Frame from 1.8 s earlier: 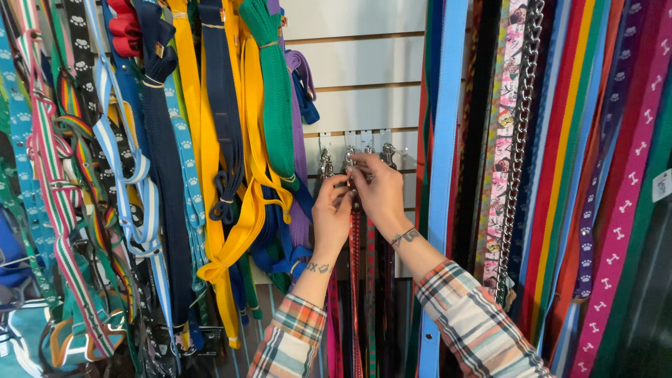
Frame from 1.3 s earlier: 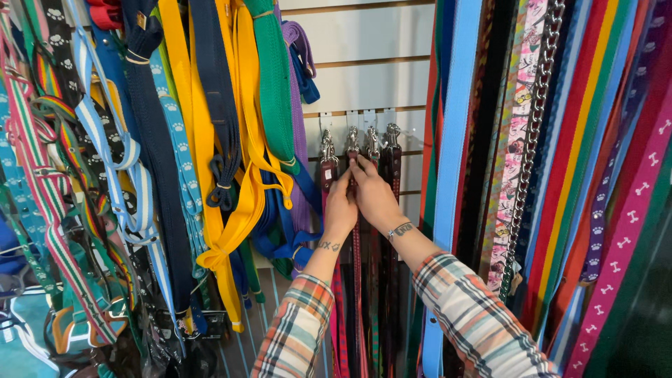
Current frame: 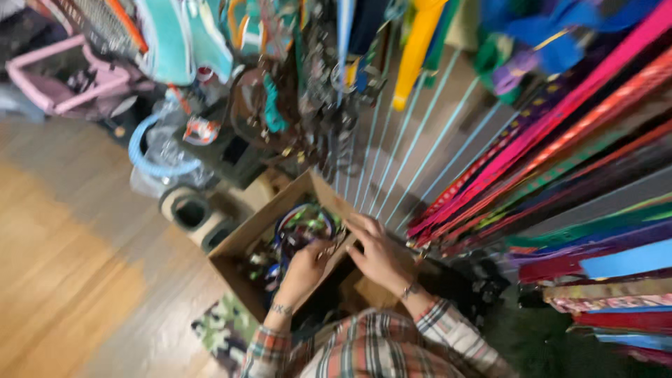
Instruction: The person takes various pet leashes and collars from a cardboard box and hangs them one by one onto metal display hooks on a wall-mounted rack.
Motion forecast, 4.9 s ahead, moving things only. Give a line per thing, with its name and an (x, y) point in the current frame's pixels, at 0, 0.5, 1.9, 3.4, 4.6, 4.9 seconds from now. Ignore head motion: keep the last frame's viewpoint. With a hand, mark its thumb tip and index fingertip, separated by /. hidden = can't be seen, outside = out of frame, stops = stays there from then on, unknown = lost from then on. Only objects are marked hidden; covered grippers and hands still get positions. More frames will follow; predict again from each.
purple and white printed leash: (304, 239) (304, 239) (284, 262) (306, 236) (280, 244) (292, 247)
left hand: (326, 255)/(333, 245) (285, 272)/(283, 268) (268, 255)/(272, 251) (287, 268)/(288, 250) (270, 231)/(269, 227) (298, 262)/(299, 225)
right hand: (347, 250)/(343, 223) (320, 264)/(313, 251) (327, 273)/(327, 268) (293, 237)/(293, 237) (300, 257)/(295, 250) (298, 251)/(293, 242)

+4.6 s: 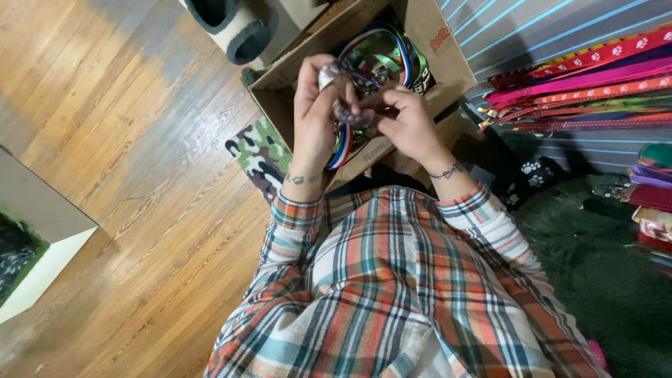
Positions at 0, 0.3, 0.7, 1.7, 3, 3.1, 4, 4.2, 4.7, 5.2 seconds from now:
purple and white printed leash: (344, 97) (358, 103) (354, 80) (336, 80) outside outside outside outside outside outside
left hand: (339, 79)/(339, 73) (364, 127)/(378, 73) (369, 92)/(372, 108) (343, 85)/(354, 86) outside outside unknown
right hand: (364, 117)/(360, 105) (366, 110)/(362, 96) (385, 84)/(389, 67) (357, 122)/(353, 118) outside outside unknown

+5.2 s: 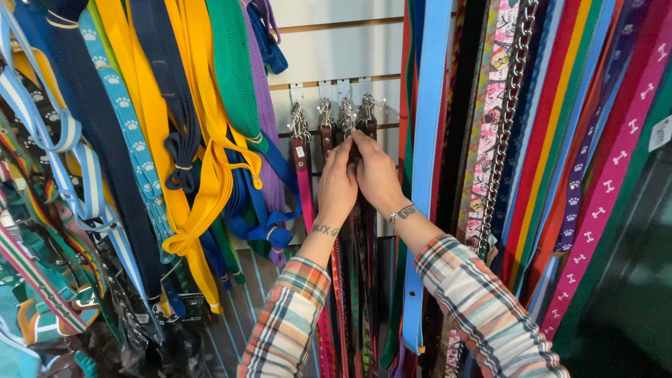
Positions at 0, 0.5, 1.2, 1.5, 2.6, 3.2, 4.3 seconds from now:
purple and white printed leash: (355, 257) (354, 271) outside stops
left hand: (350, 166)/(350, 138) (350, 184)/(351, 155) (282, 377)/(283, 345) outside outside outside outside
right hand: (363, 158)/(351, 129) (359, 183)/(352, 150) outside/(283, 344) outside outside outside outside

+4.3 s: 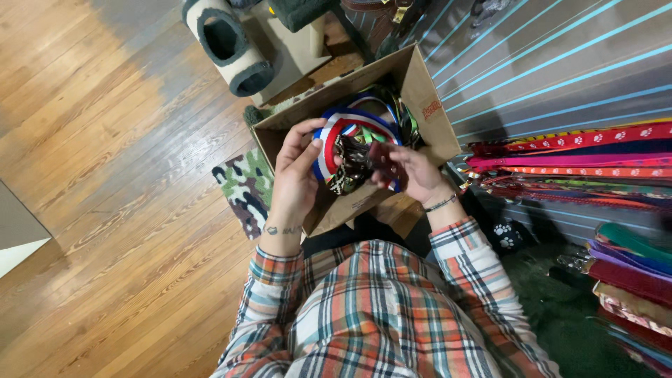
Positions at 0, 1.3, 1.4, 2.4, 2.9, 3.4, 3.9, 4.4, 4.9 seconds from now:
red, white and blue striped leash: (336, 131) (379, 109) (373, 116) (374, 125) (483, 150) (641, 232) outside outside outside
red, white and blue striped leash: hidden hidden hidden (321, 138) (382, 153) (439, 158) (439, 158) hidden hidden
left hand: (318, 139)/(322, 119) (369, 96)/(366, 68) (356, 107)/(354, 75) (390, 158)/(383, 152) (486, 202)/(482, 155) outside outside outside unknown
right hand: (388, 155)/(375, 152) (374, 153)/(357, 151) (380, 150)/(366, 147) (394, 180)/(403, 174) (498, 180)/(511, 175) outside outside unknown

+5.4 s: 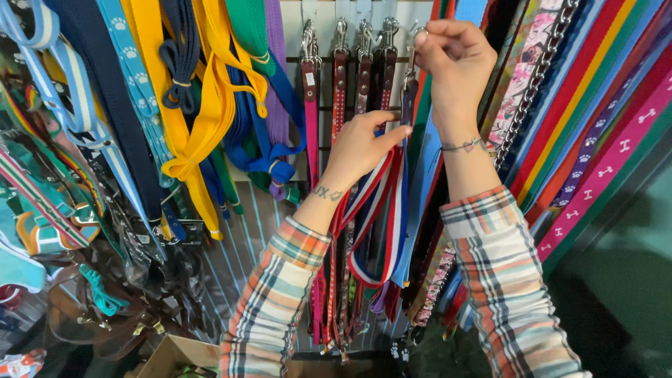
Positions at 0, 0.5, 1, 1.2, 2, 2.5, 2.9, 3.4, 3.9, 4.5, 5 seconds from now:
red, white and blue striped leash: (383, 215) (392, 203) (388, 199) (385, 205) (372, 254) (360, 281) (352, 266) (326, 327) stops
left hand: (408, 128)/(396, 121) (413, 117)/(407, 118) (400, 110)/(404, 127) (389, 122)/(394, 127) (348, 283)/(352, 264) (343, 303)/(341, 298) outside outside/(263, 373) outside outside outside
right hand: (421, 34)/(428, 31) (415, 17)/(418, 10) (395, 51)/(406, 30) (391, 56)/(402, 24) (368, 178)/(393, 144) (362, 222)/(383, 191) (358, 250)/(371, 218) (359, 272)/(363, 264) (276, 354)/(279, 327) outside outside

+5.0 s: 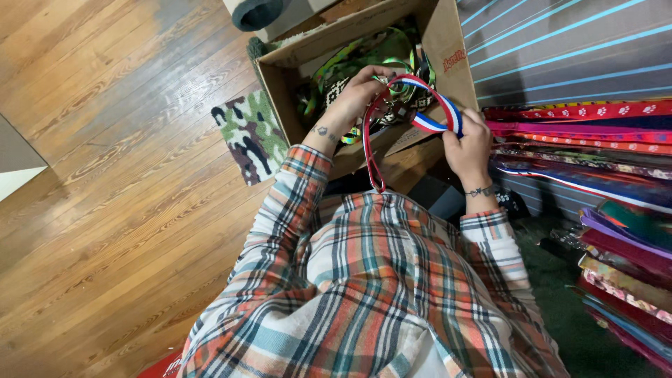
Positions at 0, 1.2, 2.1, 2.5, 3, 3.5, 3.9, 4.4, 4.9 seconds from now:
red, white and blue striped leash: (415, 94) (435, 130) (475, 196) (561, 301) outside outside outside outside outside
left hand: (384, 88)/(392, 77) (425, 105)/(433, 90) (469, 185)/(540, 191) (542, 259)/(668, 307) outside outside unknown
right hand: (450, 131)/(444, 122) (432, 155)/(434, 141) (548, 138)/(553, 116) outside outside unknown

